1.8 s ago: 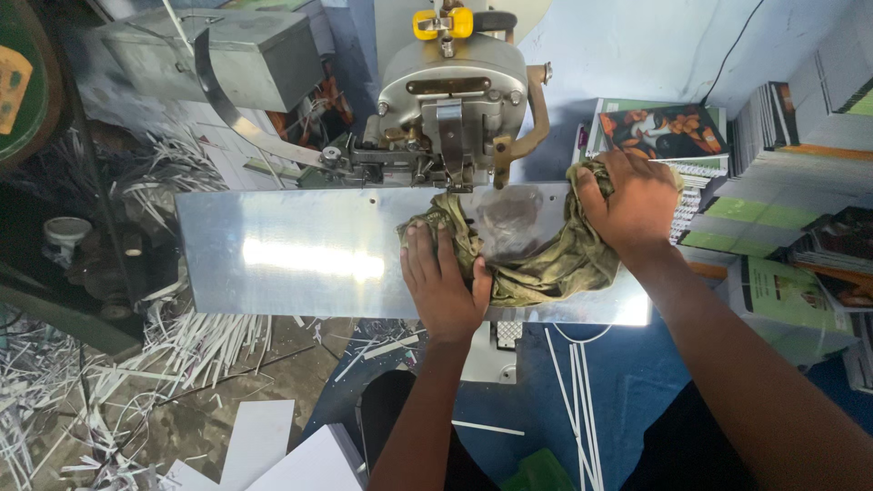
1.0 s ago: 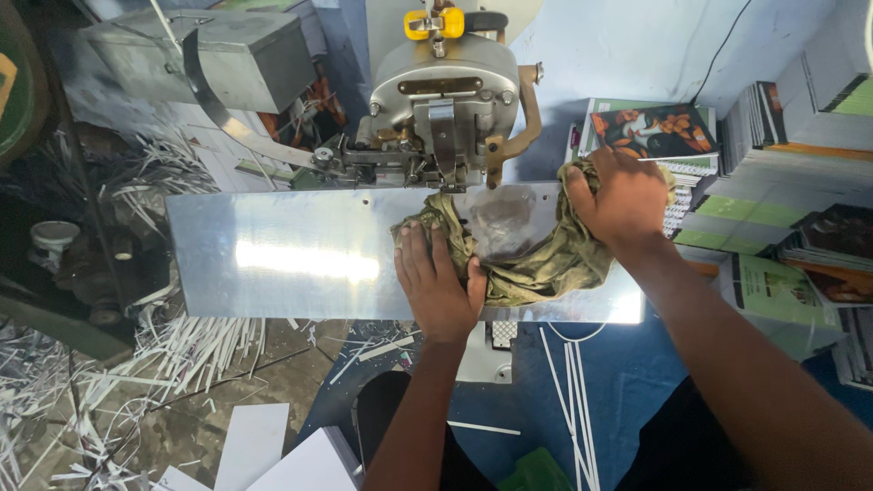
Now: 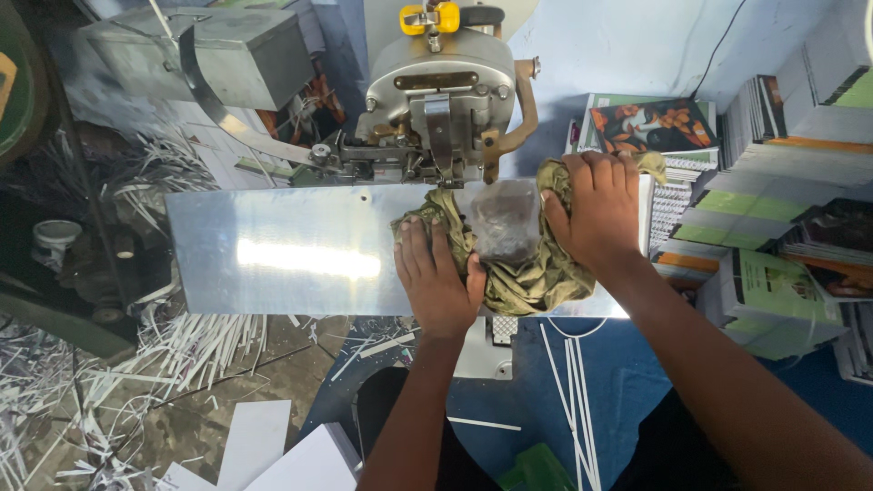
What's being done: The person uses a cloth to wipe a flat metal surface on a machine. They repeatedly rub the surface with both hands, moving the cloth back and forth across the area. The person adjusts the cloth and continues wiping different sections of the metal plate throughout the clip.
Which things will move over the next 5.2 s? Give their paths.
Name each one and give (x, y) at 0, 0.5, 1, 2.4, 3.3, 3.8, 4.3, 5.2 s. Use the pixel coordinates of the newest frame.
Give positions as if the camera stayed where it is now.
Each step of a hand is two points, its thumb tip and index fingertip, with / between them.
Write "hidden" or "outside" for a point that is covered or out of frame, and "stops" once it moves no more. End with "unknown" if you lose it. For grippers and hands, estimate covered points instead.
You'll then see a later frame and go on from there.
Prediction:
right hand: (545, 196)/(568, 156) (560, 222)/(588, 167) (569, 224)/(595, 176) (622, 214)/(640, 171) (600, 213)/(625, 166) (569, 211)/(593, 159) (543, 216)/(564, 164) (522, 220)/(539, 166)

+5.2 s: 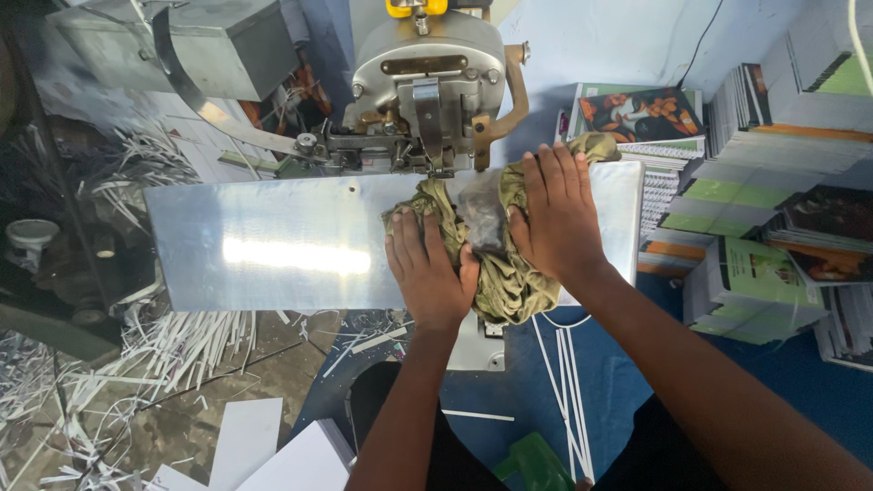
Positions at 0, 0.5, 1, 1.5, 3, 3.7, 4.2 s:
olive green cloth: (506, 270) (503, 269) (497, 265) (491, 261) (519, 242) (536, 235) (548, 235)
left hand: (466, 247)/(426, 213) (466, 246)/(425, 213) (466, 246)/(425, 213) (465, 246)/(425, 213) (508, 261)/(485, 216) (528, 253)/(508, 202) (540, 251)/(522, 201)
right hand: (514, 211)/(530, 156) (509, 212)/(525, 157) (497, 216)/(510, 159) (494, 218)/(508, 162) (520, 240)/(532, 182) (536, 235)/(557, 176) (548, 236)/(572, 177)

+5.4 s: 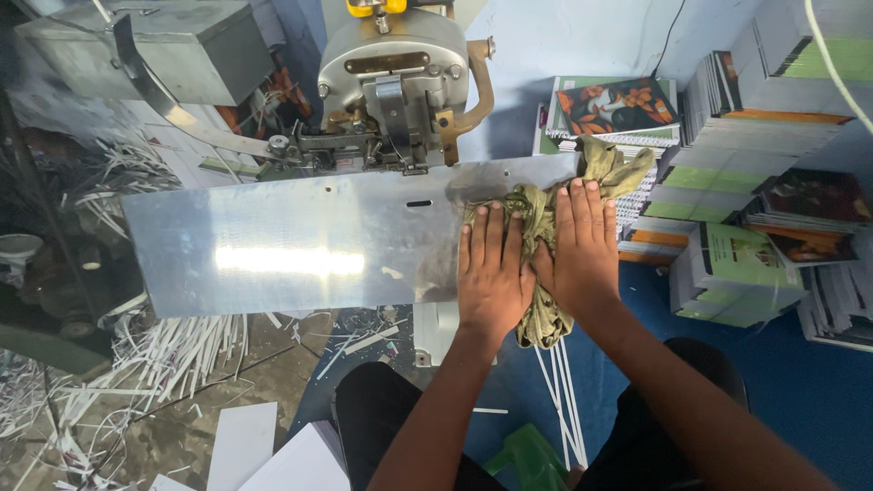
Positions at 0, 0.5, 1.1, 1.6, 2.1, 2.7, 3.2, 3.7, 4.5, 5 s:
olive green cloth: (537, 237) (531, 236) (506, 234) (505, 234) (503, 229) (485, 229) (468, 233) (457, 236) (435, 237) (423, 238)
left hand: (527, 262)/(513, 212) (516, 262)/(510, 220) (534, 272)/(504, 223) (535, 262)/(514, 222) (522, 256)/(520, 209) (497, 259)/(516, 211) (504, 244)/(504, 210) (499, 238)/(495, 211) (473, 231)/(471, 205) (458, 230)/(456, 207)
right hand: (540, 245)/(566, 190) (534, 247)/(553, 196) (513, 249)/(509, 209) (522, 263)/(542, 196) (561, 221)/(573, 170) (535, 223)/(530, 202) (515, 224)/(528, 181) (539, 187)/(539, 155) (529, 190)/(537, 157) (524, 185)/(537, 154)

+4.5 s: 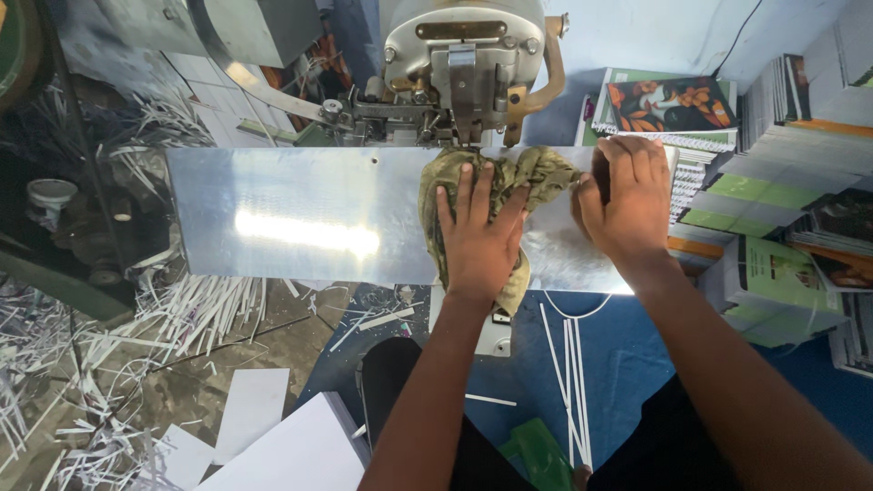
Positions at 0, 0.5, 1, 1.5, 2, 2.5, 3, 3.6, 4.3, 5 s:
olive green cloth: (482, 218) (468, 217) (450, 214) (440, 215) (429, 215) (418, 216) (402, 214) (387, 211) (360, 207) (353, 205)
left hand: (521, 216)/(523, 188) (506, 213)/(507, 189) (485, 209)/(484, 184) (475, 210)/(472, 186) (463, 207)/(460, 184) (454, 209)/(450, 185) (436, 204)/(431, 179) (421, 196)/(412, 171) (393, 187)/(383, 162) (379, 186)/(365, 161)
right hand: (588, 178)/(602, 143) (584, 172)/(602, 140) (579, 174)/(601, 139) (577, 175)/(599, 143) (547, 184)/(550, 143) (548, 184)/(551, 142) (549, 184)/(553, 143) (547, 185)/(553, 142) (546, 184)/(551, 141) (546, 178)/(551, 142)

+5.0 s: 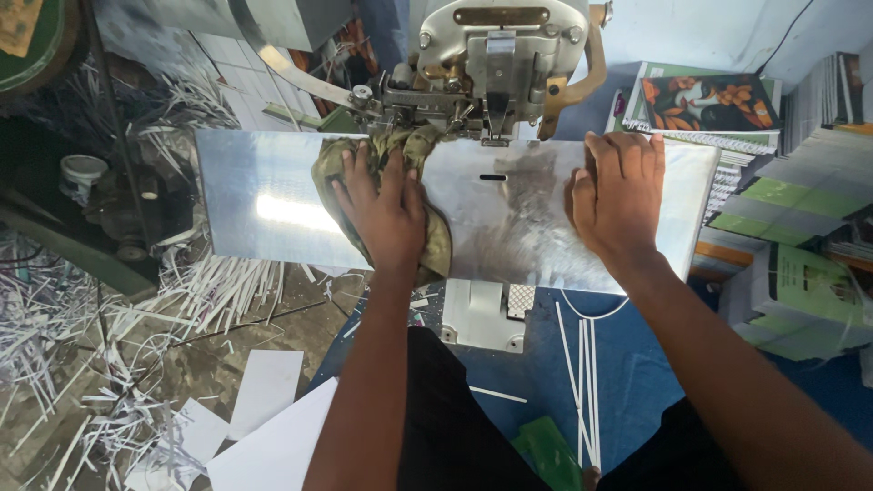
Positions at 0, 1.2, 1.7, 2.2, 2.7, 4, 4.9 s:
olive green cloth: (383, 195) (432, 228) (473, 231) (498, 233) (511, 235) (482, 228) (415, 219)
left hand: (410, 177)/(398, 151) (457, 206)/(444, 181) (503, 223)/(489, 186) (522, 222)/(508, 187) (535, 222)/(512, 186) (515, 221)/(503, 185) (446, 205)/(433, 179)
right hand: (583, 176)/(590, 139) (587, 163)/(585, 142) (588, 160)/(583, 144) (589, 159)/(585, 144) (592, 158)/(585, 142) (579, 155)/(592, 142) (578, 153)/(591, 142)

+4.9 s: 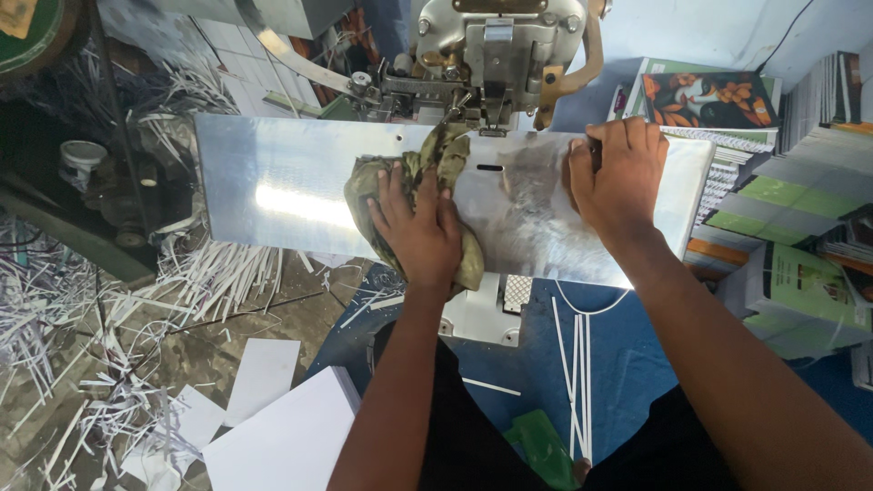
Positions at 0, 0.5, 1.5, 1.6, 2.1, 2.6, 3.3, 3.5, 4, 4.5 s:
olive green cloth: (413, 209) (395, 202) (374, 187) (372, 186) (369, 181) (358, 180) (339, 176) (332, 176) (320, 174) (314, 172)
left hand: (444, 196)/(432, 169) (423, 187)/(409, 161) (400, 165)/(385, 136) (397, 162)/(383, 133) (394, 158)/(380, 127) (382, 154)/(368, 125) (362, 144)/(345, 117) (356, 142)/(339, 114) (339, 140)/(320, 115) (329, 140)/(307, 115)

